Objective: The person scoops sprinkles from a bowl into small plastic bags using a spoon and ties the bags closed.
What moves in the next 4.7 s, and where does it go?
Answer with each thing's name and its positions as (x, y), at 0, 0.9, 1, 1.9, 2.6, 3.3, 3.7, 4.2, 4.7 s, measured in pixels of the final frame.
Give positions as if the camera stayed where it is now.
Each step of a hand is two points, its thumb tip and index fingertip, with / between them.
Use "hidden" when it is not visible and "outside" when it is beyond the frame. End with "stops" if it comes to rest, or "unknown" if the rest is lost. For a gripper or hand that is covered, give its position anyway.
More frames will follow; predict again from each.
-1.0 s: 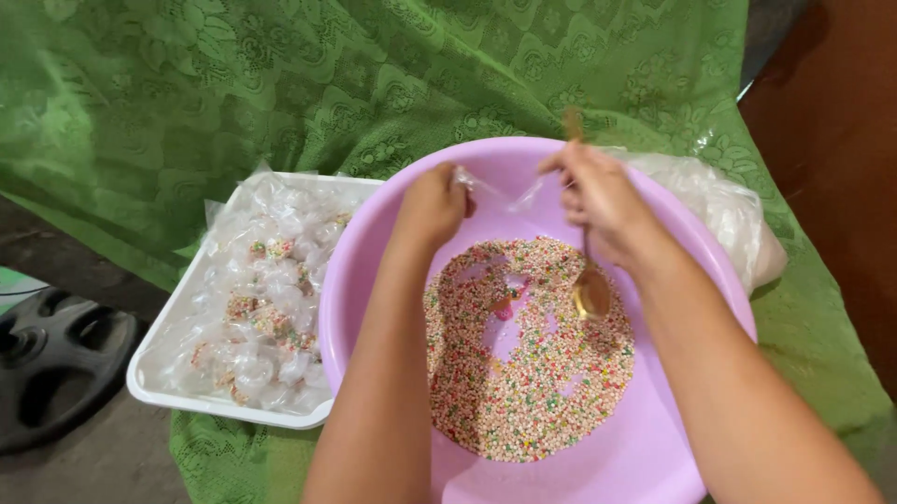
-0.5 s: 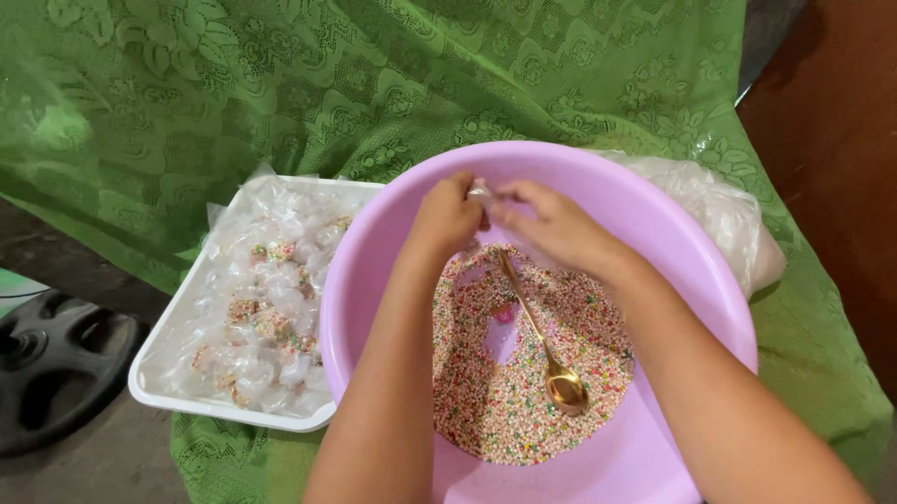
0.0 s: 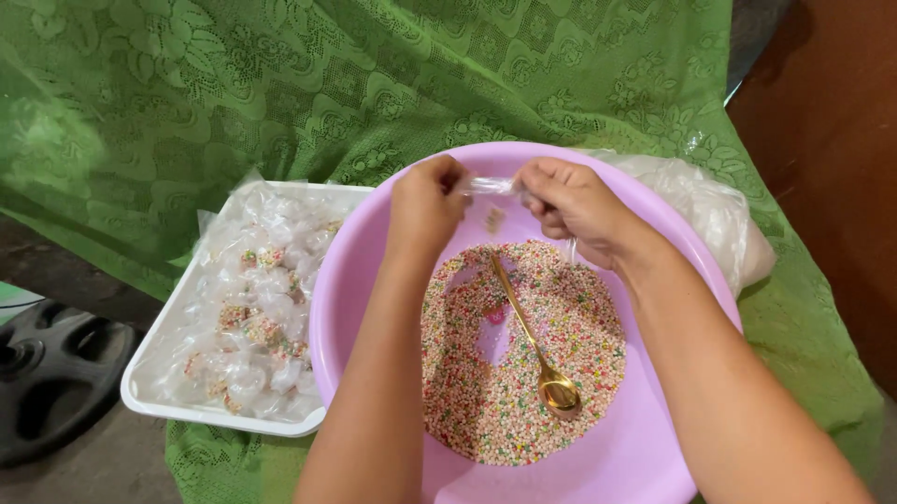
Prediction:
gold spoon: (533, 343) (533, 343) (533, 343) (533, 343) (533, 343) (526, 428) (478, 358) (525, 348) (529, 345)
small clear plastic bag with sprinkles: (491, 193) (491, 174) (488, 179) (512, 180) hidden hidden hidden hidden hidden
left hand: (472, 195)/(469, 182) (496, 167)/(497, 167) (498, 177)/(496, 174) (504, 165)/(499, 182) (251, 253)/(215, 231) (442, 382)/(430, 393) (437, 380)/(428, 387) (435, 373)/(422, 376) (646, 249)/(634, 234)
right hand: (522, 167)/(523, 187) (493, 190)/(502, 190) (504, 181)/(510, 187) (524, 164)/(515, 158) (567, 309)/(550, 304) (559, 424)/(566, 418) (506, 350)/(513, 358) (565, 308)/(547, 298) (676, 218)/(675, 205)

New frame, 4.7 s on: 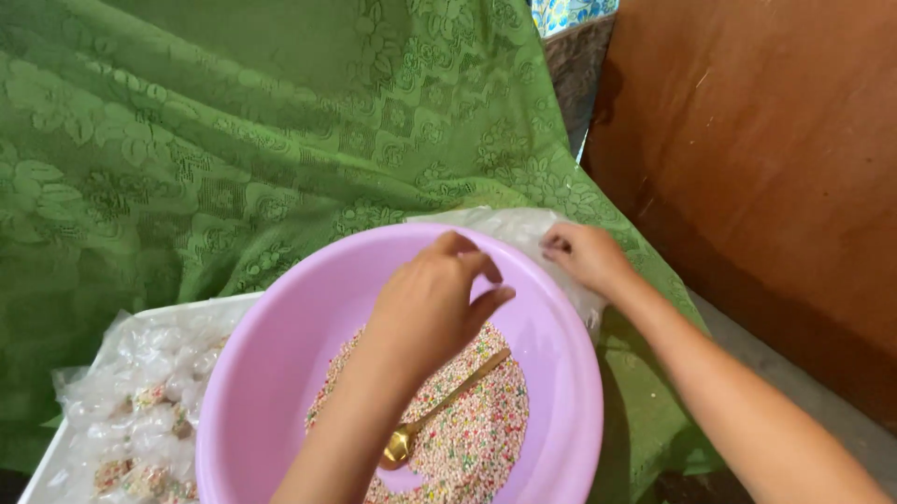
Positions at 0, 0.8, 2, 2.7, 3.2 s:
gold spoon: (443, 405) (443, 405) (441, 405) (427, 340) (444, 229)
small clear plastic bag: hidden (415, 266) (333, 278) (362, 319) (357, 325)
left hand: (500, 298)/(491, 286) (329, 199)/(354, 215) (309, 204)/(306, 202) (345, 222)/(347, 236) (344, 240)/(354, 265)
right hand: (546, 254)/(543, 244) (383, 224)/(384, 214) (499, 370)/(486, 369) (459, 327)/(449, 330) (536, 215)/(518, 211)

